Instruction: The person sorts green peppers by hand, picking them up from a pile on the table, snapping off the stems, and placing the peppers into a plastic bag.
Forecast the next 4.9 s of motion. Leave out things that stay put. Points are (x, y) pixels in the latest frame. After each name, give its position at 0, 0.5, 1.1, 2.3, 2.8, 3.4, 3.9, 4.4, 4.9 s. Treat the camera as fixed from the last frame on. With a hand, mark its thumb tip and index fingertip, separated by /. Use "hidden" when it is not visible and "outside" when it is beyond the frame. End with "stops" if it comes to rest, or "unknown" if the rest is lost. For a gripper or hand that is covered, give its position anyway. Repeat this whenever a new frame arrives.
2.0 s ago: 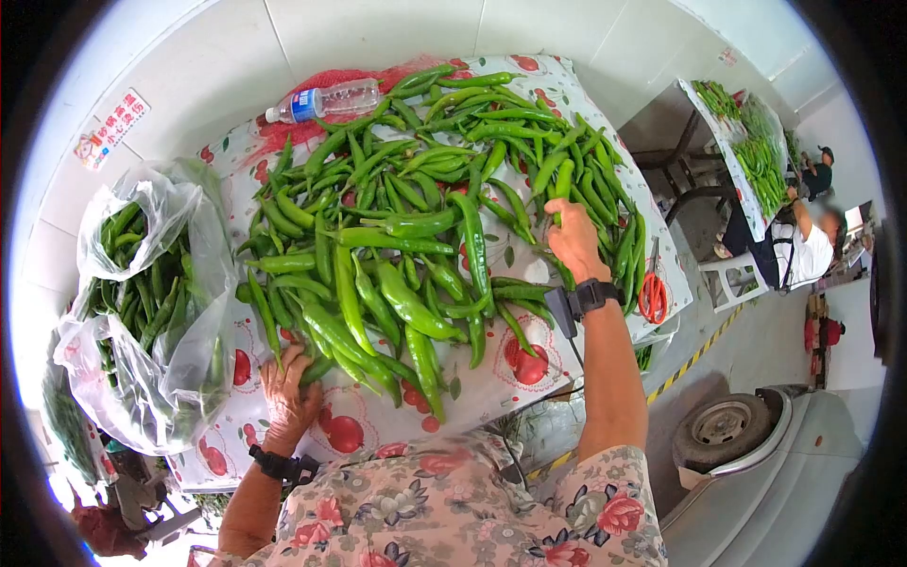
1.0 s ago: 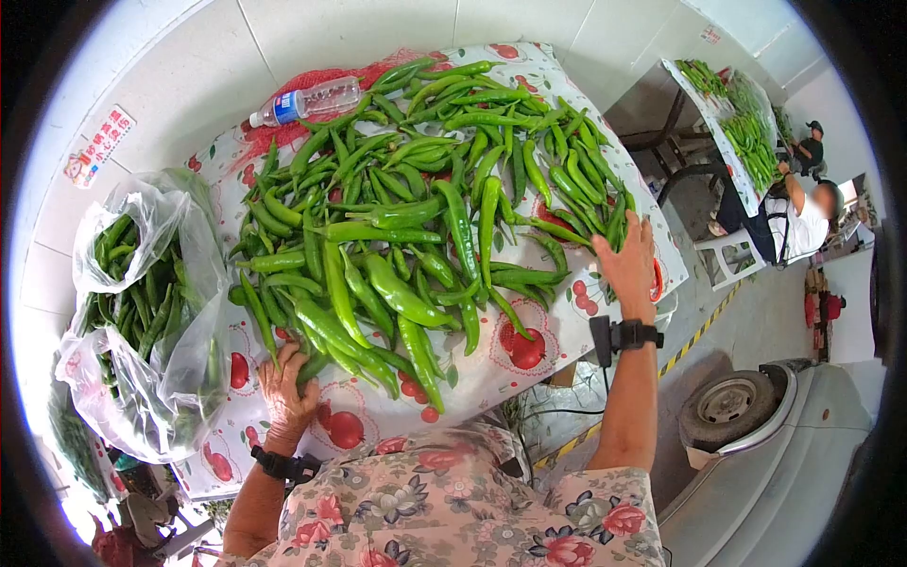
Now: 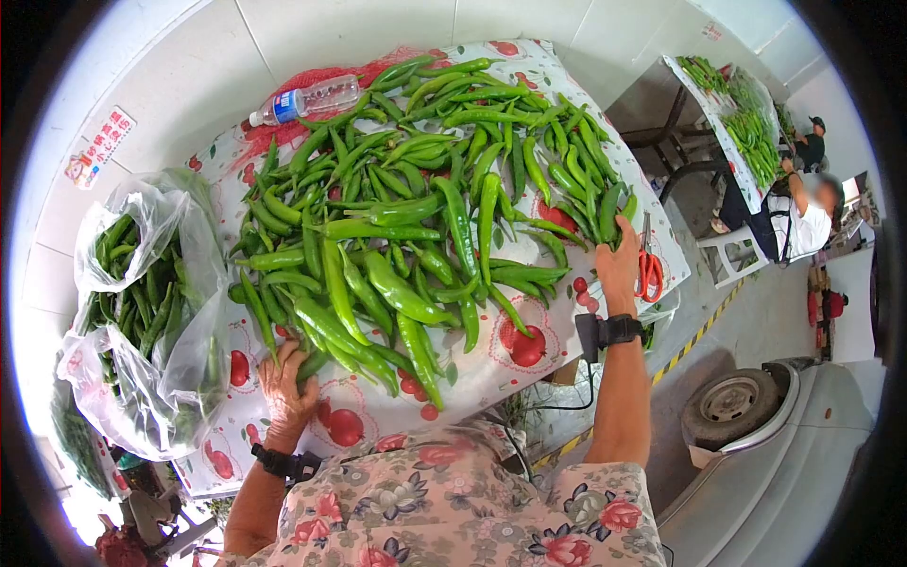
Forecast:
long dark green pepper: (608, 213) (541, 228) (518, 214) hidden hidden hidden hidden hidden hidden
slender green pepper: (628, 211) (573, 197) (540, 195) (488, 204) stops
crooked green pepper: hidden hidden hidden hidden hidden (554, 164) (544, 192) (544, 192) hidden
long thin light green pepper: hidden hidden hidden hidden hidden (582, 142) (582, 142) (561, 140) (474, 164)
right hand: (606, 247)/(621, 217) (565, 274)/(570, 234) (526, 284)/(518, 259) (585, 166)/(615, 142) (574, 172)/(595, 150) (547, 211)/(549, 196) (599, 156)/(611, 153) (576, 159)/(570, 158) (524, 176)/(521, 157)

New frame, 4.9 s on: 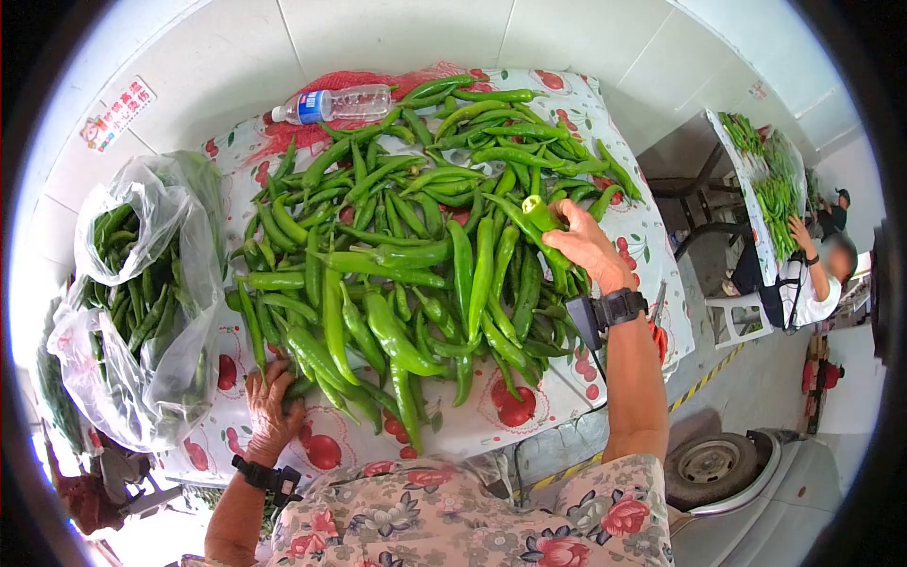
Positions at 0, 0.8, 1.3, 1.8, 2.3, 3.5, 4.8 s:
short broken green pepper: (541, 215) (518, 180) (492, 212) (559, 139) (507, 116) (449, 225) (556, 368)
right hand: (549, 234)/(549, 211) (525, 196)/(536, 183) (496, 231)/(504, 208) (551, 157)/(557, 140) (499, 131)/(509, 104) (463, 245)/(452, 210) (560, 368)/(547, 365)

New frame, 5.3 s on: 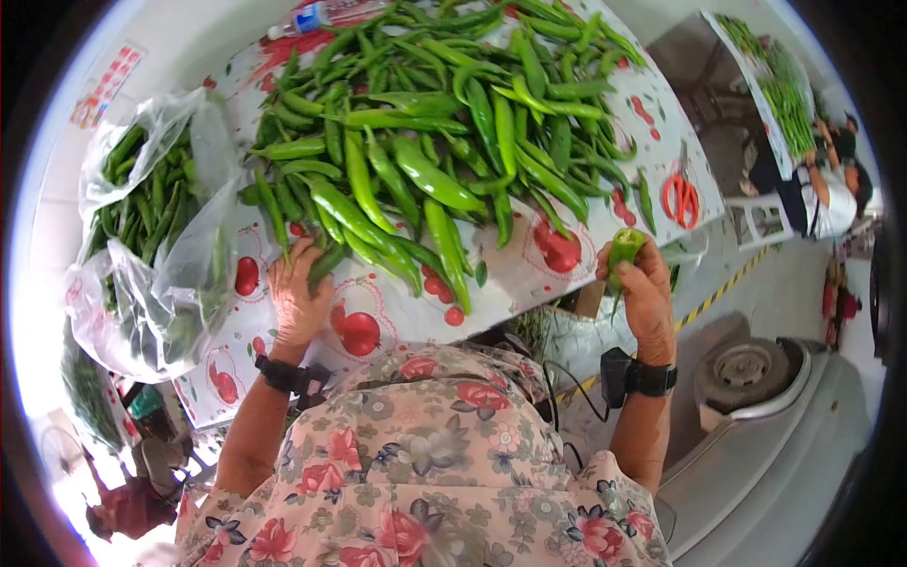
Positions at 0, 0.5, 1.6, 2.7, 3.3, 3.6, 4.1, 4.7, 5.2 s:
short broken green pepper: (622, 257) (582, 334) hidden hidden hidden hidden hidden hidden hidden
left hand: (323, 280)/(317, 249) (323, 278)/(320, 250) (322, 281)/(317, 250) (323, 282)/(314, 251) (321, 281)/(314, 250) (321, 283)/(315, 251) (321, 282)/(316, 248) (322, 298)/(318, 258) (332, 310)/(322, 269)
right hand: (621, 263)/(616, 237) (592, 327)/(579, 325) (625, 279)/(620, 274) (526, 249)/(522, 240) (525, 252)/(522, 241) (526, 250)/(523, 242) (536, 253)/(533, 246) (549, 256)/(543, 245) (544, 251)/(545, 247)

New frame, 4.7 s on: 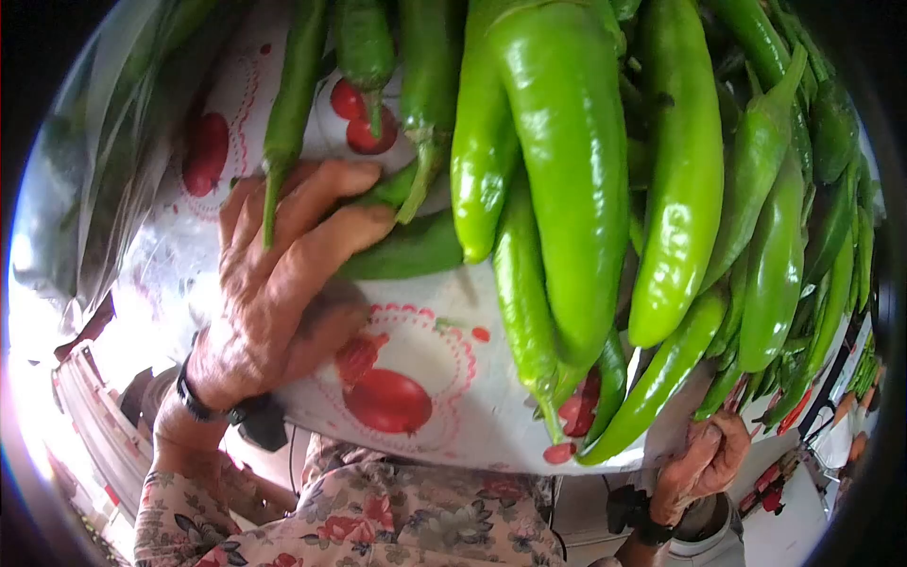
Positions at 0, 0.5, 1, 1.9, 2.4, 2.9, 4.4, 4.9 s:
thick dark green pepper: (404, 248) (404, 248) (404, 248) (404, 248) (360, 327) hidden hidden hidden
left hand: (339, 302)/(370, 216) (351, 347)/(369, 262) (343, 338)/(361, 277) (346, 315)/(345, 280) (301, 403)/(276, 386) unknown
right hand: (709, 435)/(716, 416) (714, 432)/(714, 421) (710, 430)/(714, 418) (707, 430)/(709, 419) (706, 438)/(707, 429) (707, 452)/(706, 441) (711, 457)/(708, 447) (710, 460)/(708, 452)

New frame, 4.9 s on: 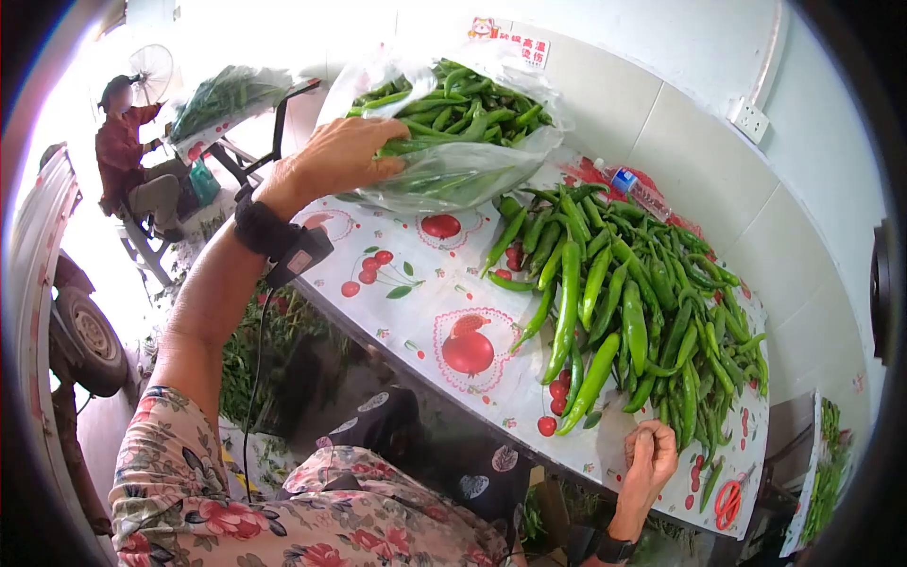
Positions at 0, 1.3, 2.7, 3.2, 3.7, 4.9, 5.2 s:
clear plastic bag of peppers: (442, 130) (431, 245) stops
curved bright green pepper: (594, 285) (594, 285) (594, 285) (594, 285) (594, 285) (594, 291) (622, 277)
left hand: (396, 161)/(400, 127) (554, 538)/(591, 529) outside outside (529, 556)/(559, 550) (496, 361)/(507, 353) (489, 358)/(501, 350)
right hand: (645, 431)/(642, 428) (689, 417)/(687, 410) (747, 410)/(749, 407) (753, 393)/(756, 387) (744, 383)/(749, 377) (583, 289)/(594, 265) (659, 285)/(654, 267)

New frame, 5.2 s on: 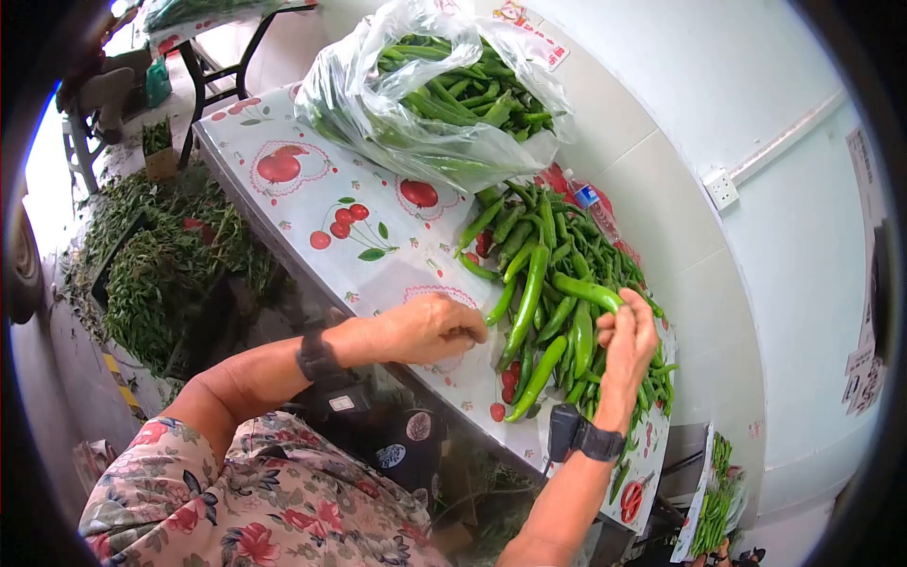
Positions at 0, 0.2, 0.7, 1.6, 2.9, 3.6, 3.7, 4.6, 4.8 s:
curved bright green pepper: (588, 292) (624, 285) (558, 129) (476, 113) (419, 95) stops
large long green pepper: (529, 301) (529, 301) (529, 301) (529, 301) (529, 301) (529, 301) (529, 301) (510, 275) (561, 234)
left hand: (463, 342)/(474, 336) (425, 282)/(438, 271) (366, 150)/(374, 108) (378, 94)/(386, 86) (315, 146)/(327, 146) (316, 144)/(327, 152) (314, 146)/(327, 155) (319, 152)/(333, 166) (318, 151)/(332, 168)
right hand: (624, 310)/(621, 293) (668, 319)/(665, 299) (612, 168)/(608, 149) (511, 144)/(514, 128) (506, 410)/(521, 370) (544, 352)/(548, 324) (529, 331)/(545, 298) (544, 296)/(543, 289) (594, 267)/(588, 257)

